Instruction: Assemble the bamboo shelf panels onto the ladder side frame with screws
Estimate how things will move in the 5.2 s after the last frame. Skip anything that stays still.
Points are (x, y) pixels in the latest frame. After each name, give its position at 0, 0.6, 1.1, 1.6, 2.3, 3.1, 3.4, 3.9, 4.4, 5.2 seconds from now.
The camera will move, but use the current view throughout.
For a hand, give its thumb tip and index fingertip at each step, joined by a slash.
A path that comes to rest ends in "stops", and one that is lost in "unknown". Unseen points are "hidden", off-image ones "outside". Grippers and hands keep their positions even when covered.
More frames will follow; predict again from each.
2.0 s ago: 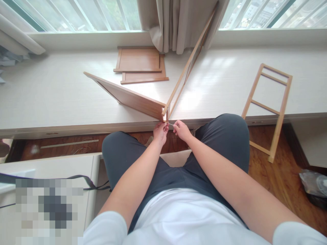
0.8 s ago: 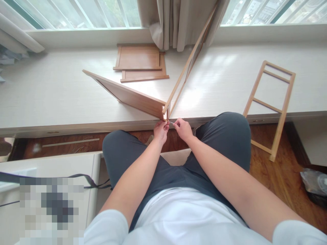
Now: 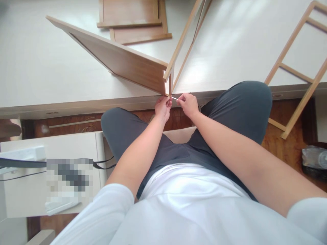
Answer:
left hand: (169, 97)/(166, 98) (168, 94)/(166, 95) (168, 92)/(165, 96) (169, 96)/(167, 96) (170, 96)/(167, 96) (169, 96)/(168, 97) (169, 96)/(167, 96) (166, 94)/(166, 94) stops

